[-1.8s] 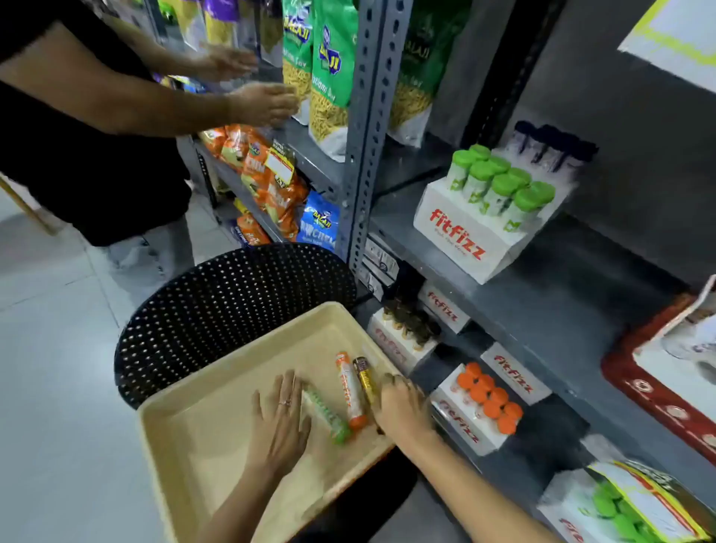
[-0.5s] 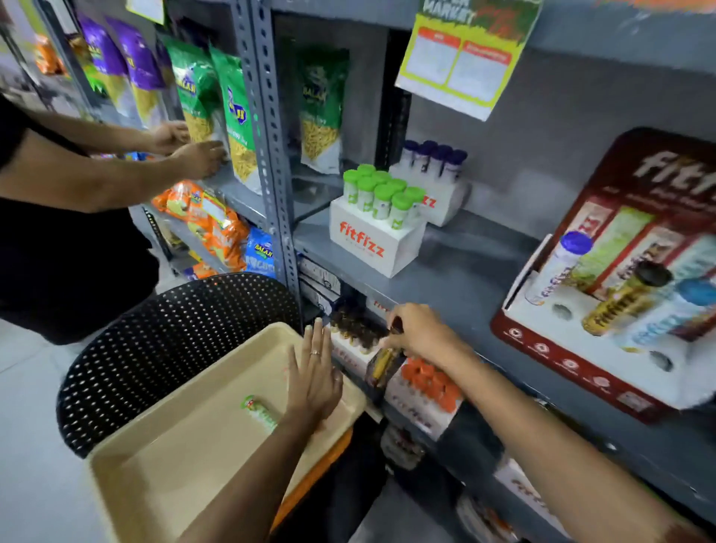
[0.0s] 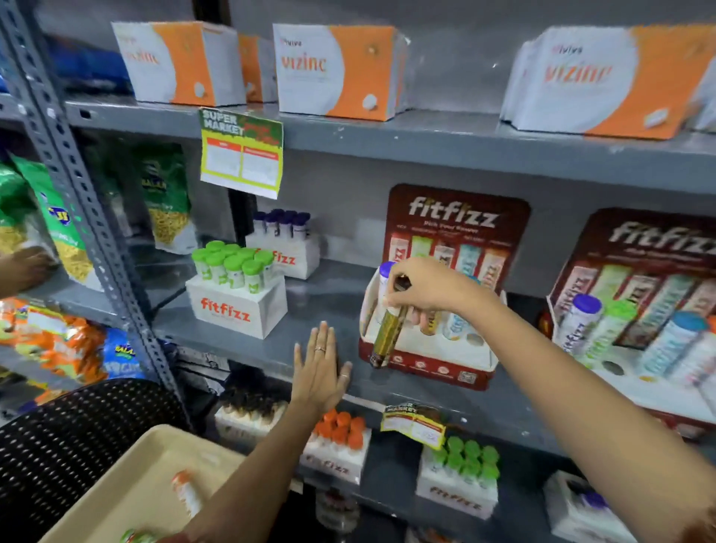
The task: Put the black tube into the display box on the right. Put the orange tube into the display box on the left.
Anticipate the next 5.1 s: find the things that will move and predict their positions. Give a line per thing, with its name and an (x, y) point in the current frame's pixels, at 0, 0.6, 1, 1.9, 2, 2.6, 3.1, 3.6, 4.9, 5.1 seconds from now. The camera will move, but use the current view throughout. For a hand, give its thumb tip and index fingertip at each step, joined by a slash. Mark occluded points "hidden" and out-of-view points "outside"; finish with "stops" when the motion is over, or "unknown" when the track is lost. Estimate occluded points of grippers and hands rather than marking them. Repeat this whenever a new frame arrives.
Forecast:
black-capped gold tube: (389, 328) (451, 301) (475, 305) (655, 331) (659, 337) (658, 344) (654, 342) (654, 344) hidden hidden
left hand: (348, 359)/(328, 325) (374, 359)/(347, 332) (382, 376)/(366, 360) (534, 413)/(530, 381) (535, 413)/(528, 380) (535, 414)/(526, 381) (535, 414)/(526, 381) (536, 414)/(526, 381) outside/(150, 528) outside
right hand: (385, 299)/(393, 300) (454, 281)/(453, 273) (483, 291)/(458, 270) (671, 301)/(612, 287) (669, 306)/(616, 293) (671, 323)/(630, 296) (654, 330)/(633, 294) (645, 329)/(634, 299) (228, 465)/(220, 465) (207, 494)/(214, 490)

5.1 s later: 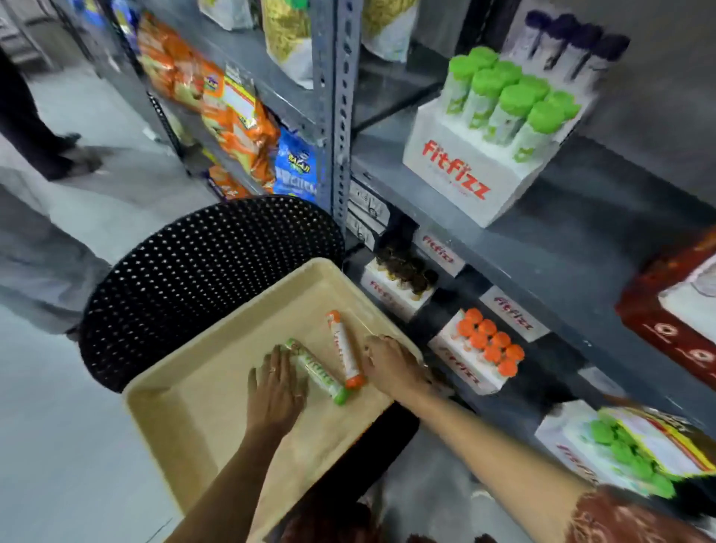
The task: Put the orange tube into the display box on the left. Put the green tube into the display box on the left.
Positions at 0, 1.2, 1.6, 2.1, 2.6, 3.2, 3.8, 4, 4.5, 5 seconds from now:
orange-capped white tube: (345, 349) (413, 324) (573, 310) outside outside outside outside outside stops
left hand: (303, 379)/(282, 351) (349, 324)/(339, 294) (478, 290)/(474, 245) (611, 322)/(587, 268) (615, 322)/(591, 268) (616, 321)/(592, 269) (616, 321)/(592, 268) (616, 322)/(593, 268) (486, 323)/(469, 284) (319, 380)/(295, 342)
right hand: (363, 355)/(366, 352) (430, 312)/(424, 292) (593, 286)/(599, 244) outside outside outside outside outside outside (398, 353)/(377, 340)

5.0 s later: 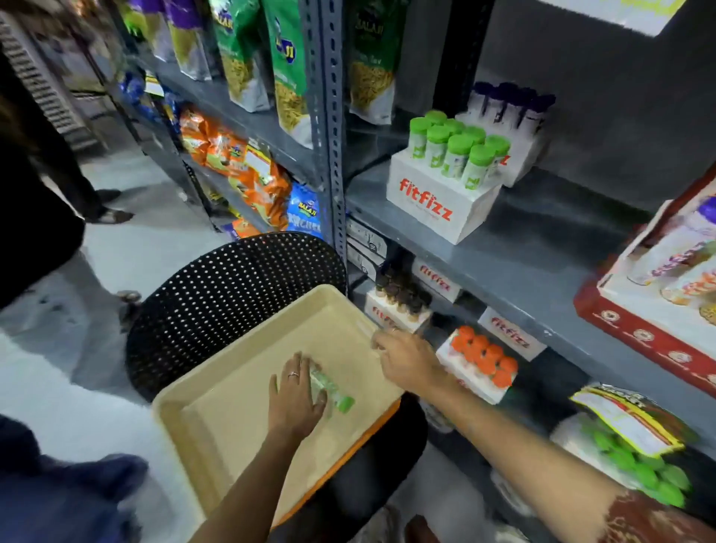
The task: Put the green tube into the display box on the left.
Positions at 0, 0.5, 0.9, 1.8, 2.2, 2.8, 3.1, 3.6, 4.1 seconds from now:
green tube: (329, 387) (315, 376) (317, 373) (676, 276) outside outside outside outside outside
left hand: (322, 387)/(301, 354) (317, 419)/(285, 389) (318, 418)/(286, 390) (484, 285)/(480, 249) (570, 305)/(557, 269) (583, 312)/(567, 275) stops
right hand: (388, 355)/(370, 346) (333, 404)/(346, 391) (336, 393)/(351, 386) (618, 216)/(647, 245) outside outside outside outside outside

